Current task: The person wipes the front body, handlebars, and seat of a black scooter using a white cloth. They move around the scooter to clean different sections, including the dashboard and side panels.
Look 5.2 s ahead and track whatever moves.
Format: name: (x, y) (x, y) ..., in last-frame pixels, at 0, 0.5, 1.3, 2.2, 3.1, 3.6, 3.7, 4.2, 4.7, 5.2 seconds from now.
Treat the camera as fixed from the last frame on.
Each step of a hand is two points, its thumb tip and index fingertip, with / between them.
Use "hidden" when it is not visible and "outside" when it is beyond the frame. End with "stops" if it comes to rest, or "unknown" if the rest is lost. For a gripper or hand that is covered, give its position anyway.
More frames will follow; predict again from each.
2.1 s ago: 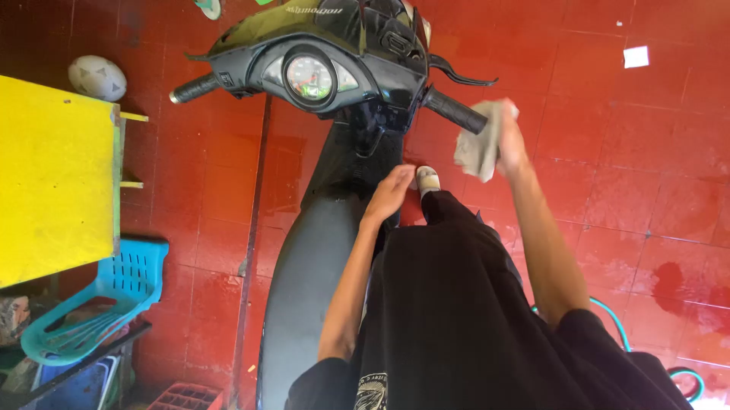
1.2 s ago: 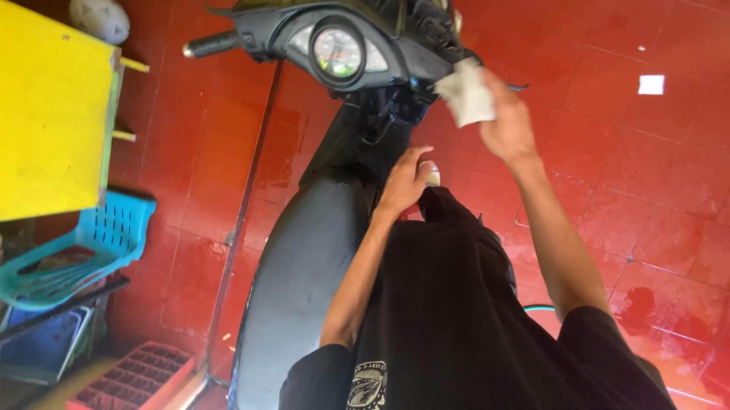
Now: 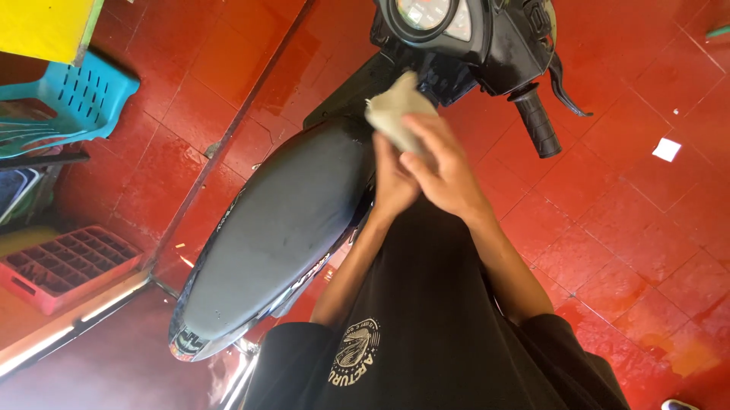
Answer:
white cleaning cloth: (397, 112) (420, 115) (439, 151) (368, 101) outside (466, 58) (469, 57) (475, 103) (356, 37) (419, 70)
left hand: (436, 163)/(406, 126) (429, 133)/(418, 102) (423, 176)/(419, 163) (361, 118)/(361, 110) (411, 29)/outside (459, 84)/(486, 47) (459, 91)/(488, 47) (450, 142)/(473, 89) (362, 29)/(367, 40) (437, 69)/(434, 63)
right hand: (402, 153)/(403, 120) (444, 122)/(451, 95) (452, 124)/(463, 112) (383, 121)/(377, 98) (500, 60)/(533, 29) (512, 62)/(537, 29) (518, 65)/(538, 29) (540, 81)/(536, 35) (524, 74)/(532, 37) (509, 72)/(535, 37)

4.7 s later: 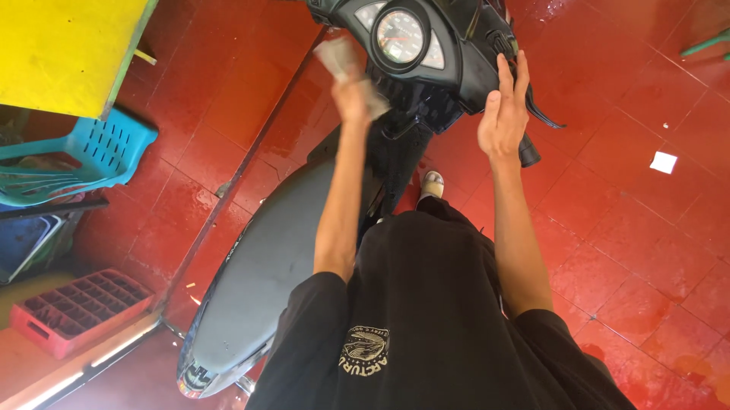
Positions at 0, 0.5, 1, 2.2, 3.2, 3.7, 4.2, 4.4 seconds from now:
white cleaning cloth: (348, 74) (405, 97) (399, 146) outside (435, 70) (427, 178) (464, 162) (463, 177)
left hand: (352, 67)/(358, 76) (421, 94)/(418, 90) (398, 145)/(403, 140) (321, 21)/outside (427, 103)/(434, 63) (414, 191)/(429, 162) (463, 206)/(466, 165) (446, 189)/(435, 152)
right hand: (494, 89)/(499, 58) (482, 89)/(501, 58) (489, 89)/(502, 58) (473, 97)/(492, 58) (483, 104)/(501, 77) (453, 161)/(461, 140) (463, 165)/(464, 160) (467, 167)/(479, 156)

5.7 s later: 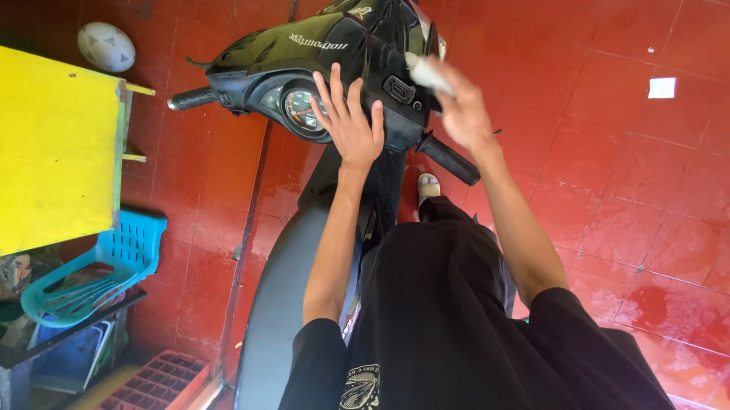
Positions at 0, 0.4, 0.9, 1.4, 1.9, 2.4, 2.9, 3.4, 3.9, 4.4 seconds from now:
white cleaning cloth: (427, 73) (404, 76) (425, 59) (459, 76) (446, 112) (468, 5) (290, 23) (319, 44) outside (218, 52)
left hand: (378, 100)/(361, 79) (378, 101)/(360, 79) (379, 97)/(361, 77) (379, 98)/(362, 79) (381, 100)/(365, 80) (365, 89)/(359, 68) (351, 81)/(318, 70) (350, 92)/(324, 80) (356, 91)/(331, 81) (356, 91)/(334, 82)
right hand: (438, 93)/(430, 56) (432, 101)/(396, 81) (447, 81)/(420, 48) (476, 81)/(470, 37) (459, 125)/(448, 94) (473, 12)/outside (290, 43)/(270, 29) (349, 70)/(314, 61) outside (243, 53)/(217, 53)

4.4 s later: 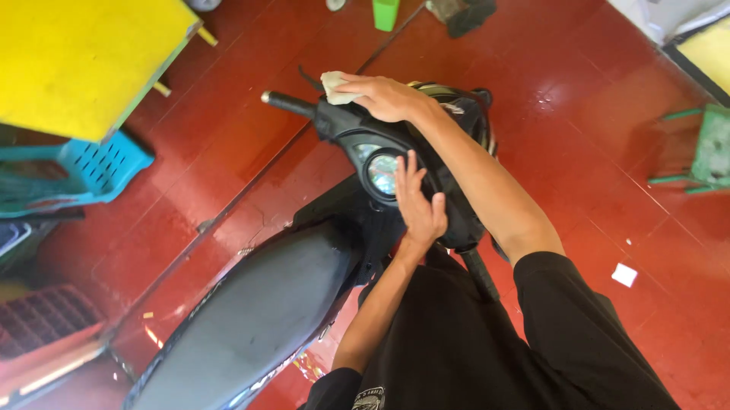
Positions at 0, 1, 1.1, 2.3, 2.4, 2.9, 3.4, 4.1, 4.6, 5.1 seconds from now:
white cleaning cloth: (339, 88) (428, 140) (438, 152) (467, 146) (466, 141) (462, 152) (495, 185) (481, 230) (488, 196) (490, 257)
left hand: (442, 189)/(426, 170) (444, 186)/(429, 169) (444, 187)/(432, 177) (436, 189)/(422, 168) (439, 193)/(424, 170) (440, 214)/(426, 187) (461, 220)/(431, 191) (451, 240)/(427, 203) (457, 232)/(434, 201) (448, 266)/(400, 231)
right hand: (359, 100)/(338, 87) (440, 161)/(431, 124) (454, 174)/(440, 138) (471, 164)/(473, 147) (468, 160)/(466, 144) (471, 170)/(473, 149) (488, 197)/(484, 209) (477, 236)/(468, 237) (480, 211)/(473, 231) (477, 263)/(482, 266)

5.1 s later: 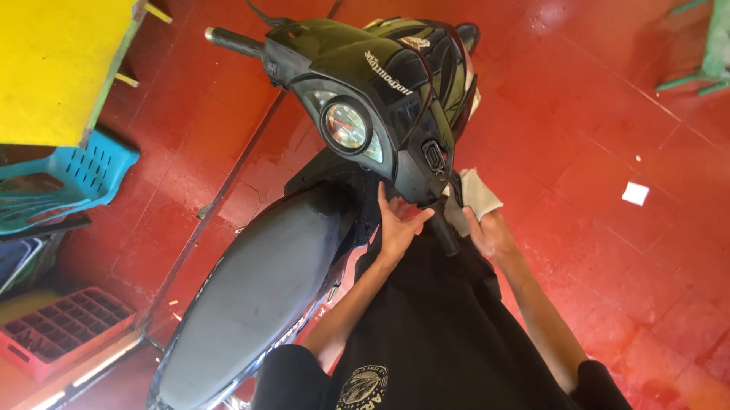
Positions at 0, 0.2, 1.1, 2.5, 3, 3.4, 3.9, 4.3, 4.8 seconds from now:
white cleaning cloth: (474, 198) (494, 191) (531, 194) (443, 48) (464, 38) outside (430, 24) outside outside
left hand: (433, 215)/(380, 187) (431, 218)/(399, 195) (439, 216)/(424, 209) (465, 127)/(443, 130) (447, 105)/(421, 125) (442, 115)/(420, 127) (426, 97)/(411, 127) (419, 106)/(410, 131) (415, 109)/(413, 132)
right hand: (460, 206)/(468, 209) (486, 205)/(490, 204) (532, 220)/(520, 232) (439, 79)/(437, 67) (472, 48)/(486, 60) (426, 27)/(408, 12) (454, 24)/(424, 25) outside unknown

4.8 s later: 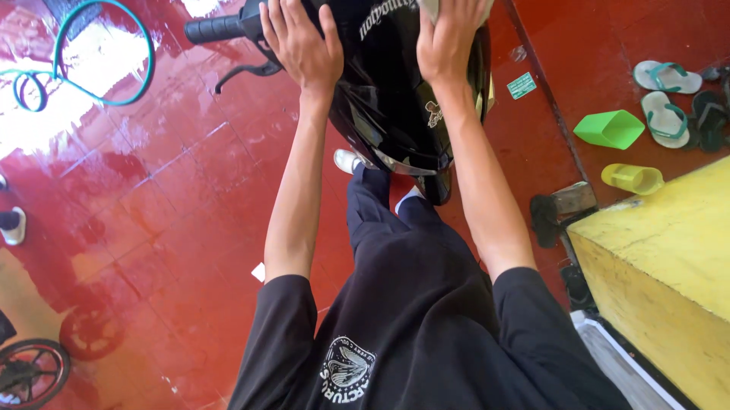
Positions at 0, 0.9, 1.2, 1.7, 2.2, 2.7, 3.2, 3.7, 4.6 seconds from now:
white cleaning cloth: (500, 30) outside outside (422, 77) (527, 58) (438, 116) (442, 107) (474, 62) (550, 35)

